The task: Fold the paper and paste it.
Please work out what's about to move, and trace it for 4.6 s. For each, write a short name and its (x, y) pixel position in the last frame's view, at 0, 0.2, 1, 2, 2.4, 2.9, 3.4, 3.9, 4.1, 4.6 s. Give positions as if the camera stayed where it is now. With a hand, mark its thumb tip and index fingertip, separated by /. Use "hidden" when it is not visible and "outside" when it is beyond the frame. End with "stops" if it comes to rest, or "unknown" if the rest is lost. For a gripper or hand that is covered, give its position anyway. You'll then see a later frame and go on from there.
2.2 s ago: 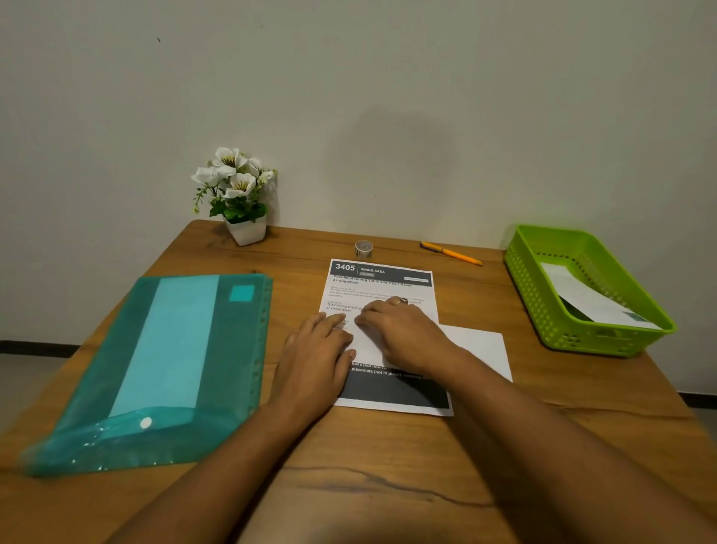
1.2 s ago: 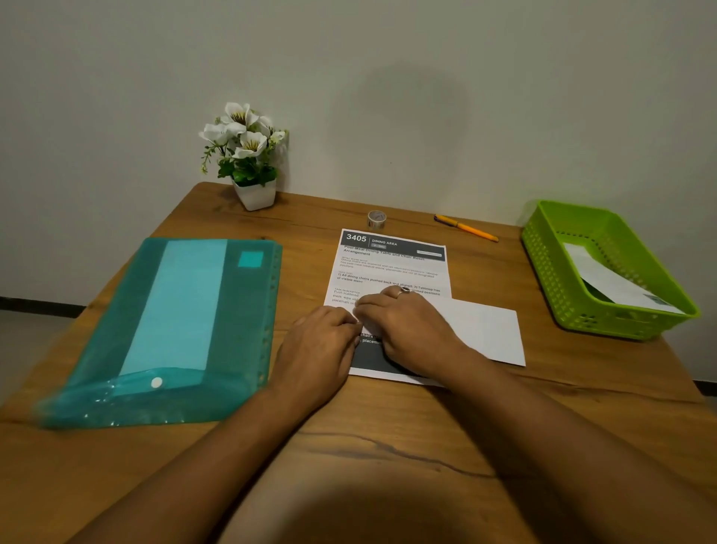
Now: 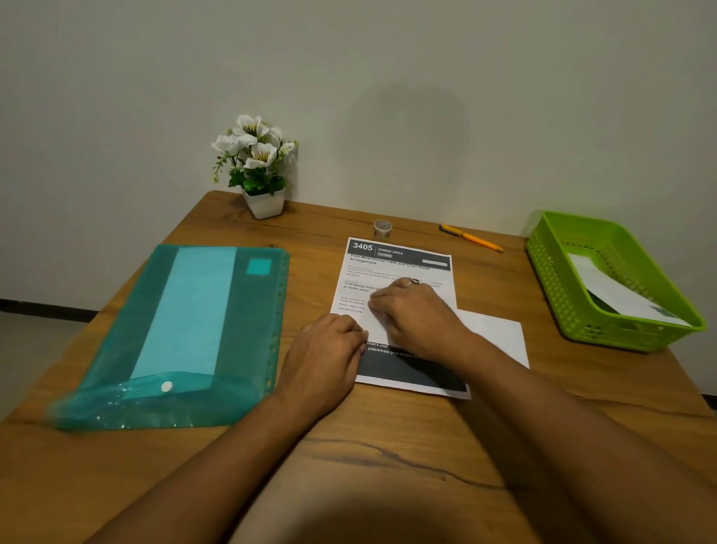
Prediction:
printed paper sheet: (398, 311) (398, 311) (398, 311) (385, 309) (388, 310) (387, 310) (383, 313) stops
white envelope: (445, 338) (445, 339) (442, 344) (435, 331) (424, 328) (412, 325) (408, 325) (418, 328) stops
small roll of stamp tape: (382, 229) (382, 229) (382, 229) (382, 229) (382, 229) (382, 229) (382, 229) (384, 228) (384, 229) (403, 284)
left hand: (362, 344)/(365, 337) (361, 343)/(364, 337) (363, 343)/(361, 341) (372, 323)/(373, 294) (375, 323)/(374, 296) (385, 330)/(374, 295) (387, 325)/(375, 297) (384, 229)/(383, 221) (375, 229)/(375, 240) (407, 285)/(401, 292)
right hand: (381, 312)/(376, 312) (381, 330)/(370, 333) (383, 321)/(383, 312) (405, 325)/(423, 291) (453, 321)/(474, 294) (434, 314)/(451, 283) stops

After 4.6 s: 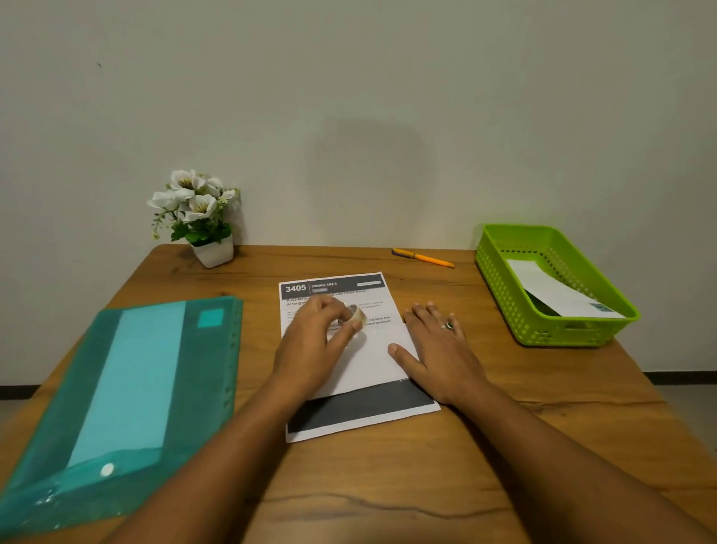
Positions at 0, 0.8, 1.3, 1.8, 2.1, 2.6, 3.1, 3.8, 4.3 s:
small roll of stamp tape: (354, 317) (358, 353) (361, 354) (359, 353) (360, 351) (357, 353) (355, 354) (355, 350) (353, 324)
left hand: (358, 318)/(354, 325) (350, 353)/(363, 344) (358, 357)/(362, 347) (352, 350)/(356, 356) (348, 349)/(356, 354) (350, 351)/(355, 353) (362, 357)/(352, 357) (356, 358)/(351, 354) (355, 329)/(347, 328)
right hand: (393, 341)/(405, 307) (368, 355)/(367, 350) (378, 349)/(373, 346) (371, 355)/(368, 349) (361, 360)/(366, 351) (369, 358)/(370, 357) (372, 359)/(374, 360) (387, 347)/(387, 350) (390, 342)/(391, 347)

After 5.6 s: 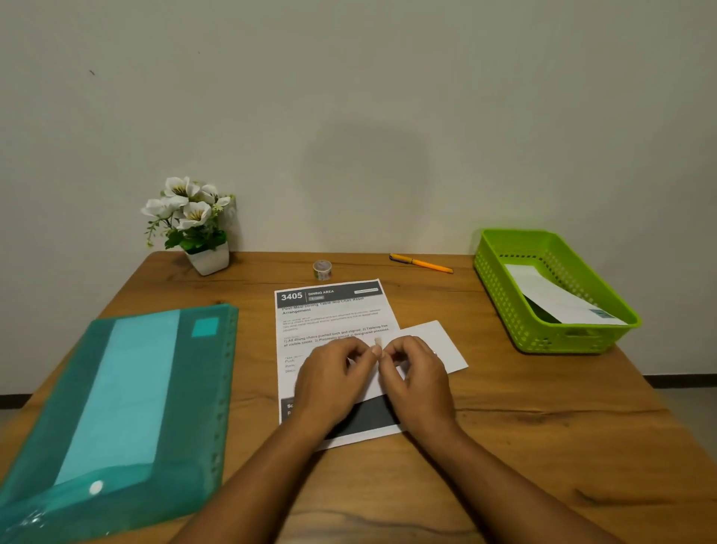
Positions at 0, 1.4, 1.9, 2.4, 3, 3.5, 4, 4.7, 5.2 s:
white envelope: (376, 363) (370, 367) (368, 376) (368, 381) stops
small orange stamp sticker: (378, 344) (417, 329) (426, 340) stops
left hand: (376, 345)/(370, 361) (381, 375)/(372, 348) (386, 371)/(379, 349) (418, 362)/(414, 333) (416, 362)/(419, 339) (416, 361)/(419, 338) (415, 360)/(418, 338) (415, 362)/(410, 331) (416, 363)/(410, 326)
right hand: (384, 353)/(385, 360) (425, 335)/(421, 343) (434, 342)/(437, 356) (428, 340)/(436, 353) (430, 338)/(436, 350) (431, 338)/(438, 350) (447, 338)/(457, 335) (423, 350)/(419, 334) (430, 361)/(420, 348)

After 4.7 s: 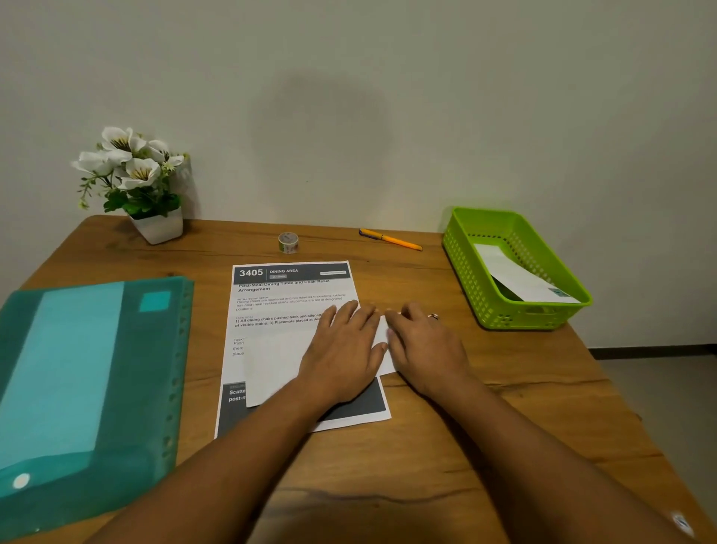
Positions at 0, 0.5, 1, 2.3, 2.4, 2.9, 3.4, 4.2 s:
printed paper sheet: (297, 341) (297, 341) (297, 341) (297, 341) (297, 341) (297, 341) (297, 341) (283, 359)
left hand: (383, 338)/(378, 307) (383, 340)/(378, 303) (384, 339)/(379, 302) (383, 339)/(377, 302) (383, 340)/(378, 303) (384, 339)/(377, 303) (385, 338)/(378, 304) (340, 352)/(329, 308)
right hand: (391, 327)/(387, 310) (397, 338)/(387, 325) (398, 337)/(391, 325) (398, 337)/(392, 330) (397, 337)/(392, 328) (398, 337)/(405, 333) (394, 339)/(390, 326) (390, 343)/(397, 329)

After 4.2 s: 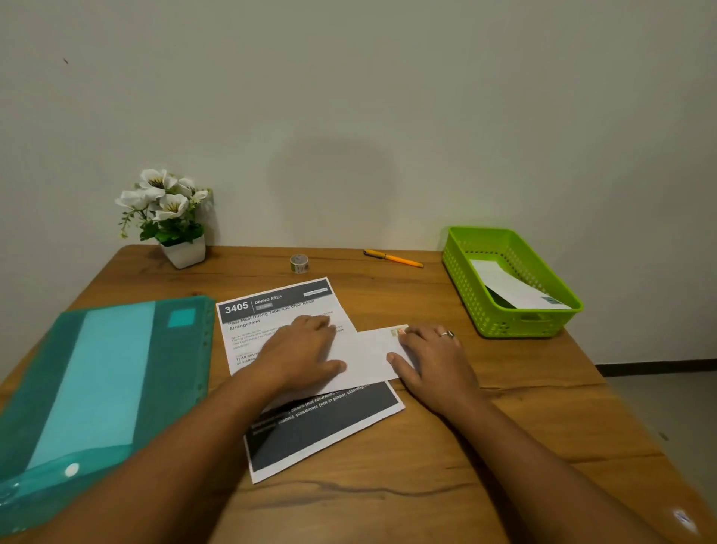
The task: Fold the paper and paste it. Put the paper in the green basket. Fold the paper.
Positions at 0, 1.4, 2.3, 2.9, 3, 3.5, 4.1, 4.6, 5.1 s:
printed paper sheet: (296, 366) (299, 365) (299, 365) (299, 365) (299, 365) (299, 368) (341, 374) stops
white envelope: (345, 361) (376, 312) (545, 290) (517, 286) stops
small orange stamp sticker: (399, 333) (450, 302) (607, 321) (560, 305) stops
left hand: (347, 360)/(337, 321) (295, 312)/(294, 316) (499, 290)/(495, 276) (509, 346)/(510, 310) (500, 344)/(501, 308) (325, 327)/(303, 296) (325, 337)/(320, 303) (313, 331)/(307, 299) (325, 332)/(317, 298)
right hand: (394, 351)/(401, 339) (455, 316)/(457, 319) (599, 331)/(600, 328) (557, 308)/(559, 326) (547, 308)/(551, 327) (389, 315)/(405, 329) (335, 370)/(343, 328) (328, 342)/(337, 302) (345, 326)/(355, 292)

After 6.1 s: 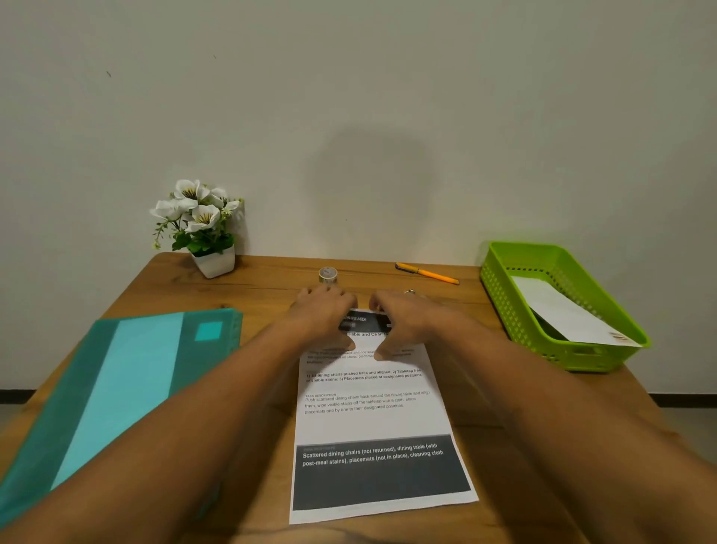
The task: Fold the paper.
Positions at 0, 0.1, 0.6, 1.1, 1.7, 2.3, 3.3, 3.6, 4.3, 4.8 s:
printed paper sheet: (371, 399) (367, 398) (364, 394) (362, 422) (368, 415) (365, 419) (361, 400) (367, 378) stops
left hand: (354, 343)/(352, 306) (362, 340)/(361, 303) (327, 338)/(321, 308) (350, 354)/(350, 343) (354, 362)/(338, 324) (343, 381)/(343, 341) (333, 350)/(337, 314) (342, 331)/(349, 314) (360, 364)/(361, 332) (361, 362)/(360, 327)
right hand: (372, 354)/(372, 309) (363, 345)/(363, 301) (412, 338)/(411, 320) (375, 361)/(376, 354) (372, 368)/(388, 329) (383, 384)/(382, 336) (412, 355)/(415, 344) (410, 335)/(401, 327) (369, 357)/(366, 330) (368, 357)/(367, 328)

